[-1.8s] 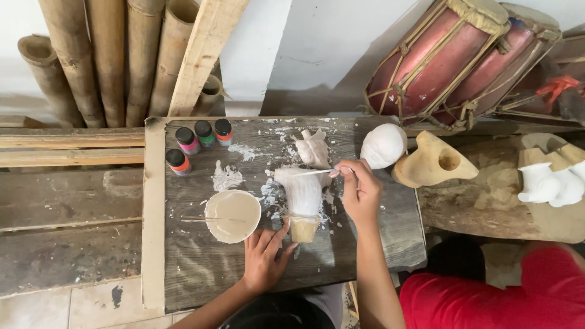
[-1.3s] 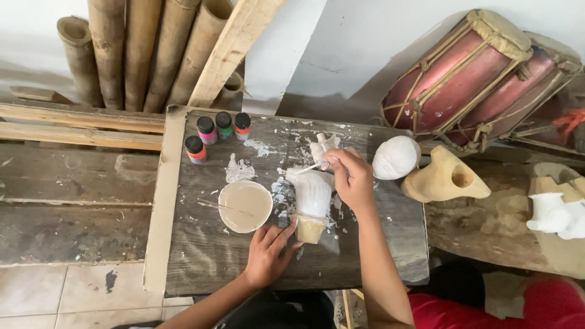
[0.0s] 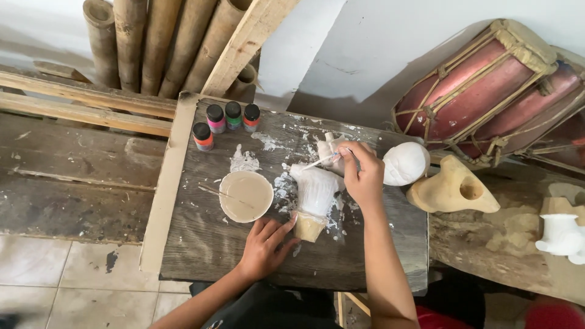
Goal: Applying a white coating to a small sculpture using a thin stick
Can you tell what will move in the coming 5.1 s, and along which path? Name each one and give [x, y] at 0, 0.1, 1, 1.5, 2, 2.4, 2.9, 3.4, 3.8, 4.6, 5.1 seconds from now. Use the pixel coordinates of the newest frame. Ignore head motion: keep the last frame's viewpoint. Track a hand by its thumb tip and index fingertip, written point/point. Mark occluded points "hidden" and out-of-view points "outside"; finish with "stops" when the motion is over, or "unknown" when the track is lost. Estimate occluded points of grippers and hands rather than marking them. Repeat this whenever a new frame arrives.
thin white and blue brush stick: [323, 161] [323, 163] [331, 181] [343, 183] [345, 177] [349, 182] [353, 190] [357, 199] [353, 207] [358, 207] [362, 209]
right hand: [346, 151]/[339, 150] [347, 152]/[340, 153] [350, 174]/[340, 182] [375, 178]/[363, 180] [383, 174]/[370, 175] [390, 182]/[379, 183] [393, 195]/[381, 195] [394, 208]/[384, 207] [391, 214]/[381, 215] [395, 213]/[386, 212] [397, 215]/[386, 216]

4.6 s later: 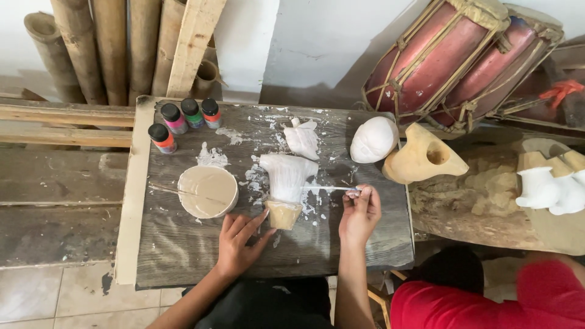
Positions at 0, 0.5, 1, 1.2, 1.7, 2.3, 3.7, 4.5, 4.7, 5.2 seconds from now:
white-coated wooden torso sculpture: [287, 186] [287, 186] [287, 187] [287, 186] [286, 186] [294, 179] [287, 192] [296, 194] [296, 194] [296, 200]
thin white and blue brush stick: [333, 188] [336, 190] [338, 191] [342, 178] [321, 185] [330, 183] [328, 175] [328, 167] [327, 166] [327, 173]
left hand: [273, 229]/[266, 212] [273, 229]/[266, 212] [273, 229]/[265, 214] [272, 230]/[262, 211] [283, 223]/[264, 214] [288, 225]/[270, 207] [281, 225]/[267, 204] [279, 220]/[267, 198] [278, 219]/[267, 197] [275, 221]/[268, 203]
right hand: [369, 189]/[360, 189] [371, 191]/[360, 193] [371, 194]/[363, 194] [374, 194]/[372, 193] [341, 208]/[340, 200] [344, 204]/[343, 197] [338, 199]/[337, 196] stops

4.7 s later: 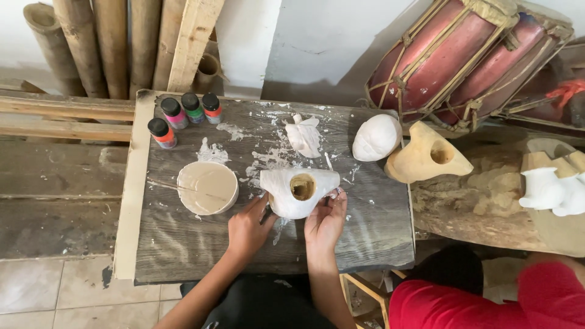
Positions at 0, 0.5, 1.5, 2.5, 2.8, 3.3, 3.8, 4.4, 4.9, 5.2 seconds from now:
thin white and blue brush stick: [329, 164] [329, 170] [355, 180] [274, 196] [270, 189] [265, 189] [337, 189] [362, 203] [363, 206] [363, 209]
white cup of coating: [207, 187] [207, 187] [207, 187] [214, 189] [215, 189] [226, 189] [242, 185] [219, 173] [221, 180] [220, 181]
left hand: [279, 216]/[267, 194] [276, 218]/[269, 199] [236, 236]/[237, 232] [227, 201]/[165, 190] [237, 200]/[161, 199] [233, 215]/[178, 198] [257, 200]/[182, 172] [240, 199]/[173, 164] [239, 203]/[196, 173] [242, 203]/[174, 177]
right hand: [341, 196]/[338, 191] [340, 199]/[338, 192] [397, 207]/[397, 200] [310, 199]/[305, 197] [276, 184]/[268, 185] [287, 183]/[271, 183] [399, 194]/[389, 191] [414, 215]/[405, 216] stops

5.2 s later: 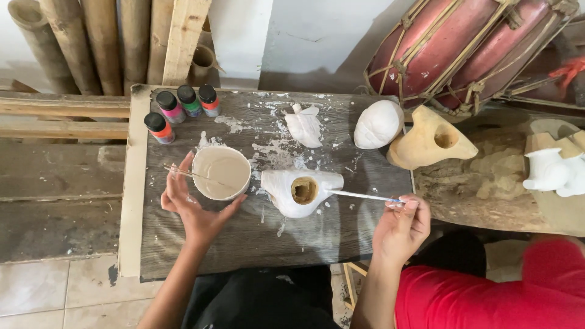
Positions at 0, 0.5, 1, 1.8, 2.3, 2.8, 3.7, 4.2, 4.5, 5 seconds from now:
thin white and blue brush stick: [366, 196] [360, 190] [360, 186] [360, 175] [361, 177] [358, 167] [369, 176] [371, 183] [371, 188] [377, 186]
left hand: [244, 194]/[173, 170] [254, 227]/[233, 208] [274, 223]/[263, 201] [282, 212]/[269, 196] stops
right hand: [415, 202]/[407, 202] [413, 194]/[405, 195] [412, 186]/[405, 187] [411, 173]/[403, 175] [414, 171]/[404, 172] [407, 161]/[398, 164] [418, 171]/[410, 174] [417, 181]/[410, 185] [416, 185]/[409, 189] [422, 188]/[415, 190]

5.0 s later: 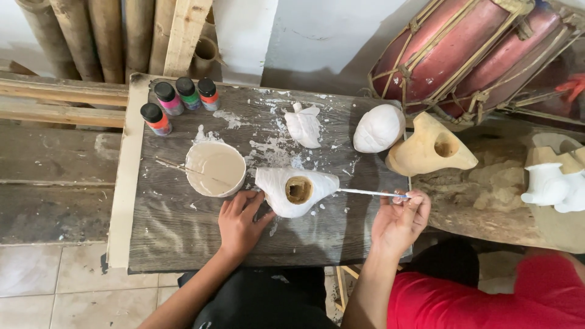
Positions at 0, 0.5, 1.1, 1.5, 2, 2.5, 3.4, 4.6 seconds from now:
thin white and blue brush stick: [373, 193] [363, 199] [357, 202] [356, 201] [353, 201] [363, 198] [367, 198] [374, 183]
right hand: [419, 197]/[412, 199] [414, 201]/[404, 203] [410, 203]/[400, 204] [408, 204]/[400, 208] [406, 203]/[398, 205] [415, 201]/[405, 204] [421, 203]/[412, 206] [432, 192]/[422, 192]

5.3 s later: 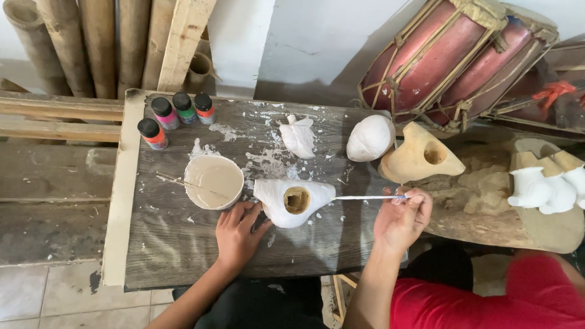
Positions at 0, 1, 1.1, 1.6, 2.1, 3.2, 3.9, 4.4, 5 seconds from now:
thin white and blue brush stick: [369, 197] [358, 185] [356, 183] [361, 205] [363, 191] [365, 191] [360, 190] [366, 191] [356, 205]
left hand: [272, 220]/[260, 205] [268, 217]/[260, 206] [269, 218]/[260, 206] [270, 219]/[261, 206] [269, 217]/[261, 206] [269, 217]/[260, 206] [270, 217]/[260, 206] [252, 235]/[243, 219] [236, 208]/[159, 176]
right hand: [421, 196]/[410, 198] [409, 188]/[398, 188] [405, 186]/[395, 187] [411, 209]/[398, 211] [412, 196]/[400, 198] [415, 196]/[404, 196] [408, 198]/[397, 198] [405, 215]/[402, 208] [394, 225]/[391, 219]

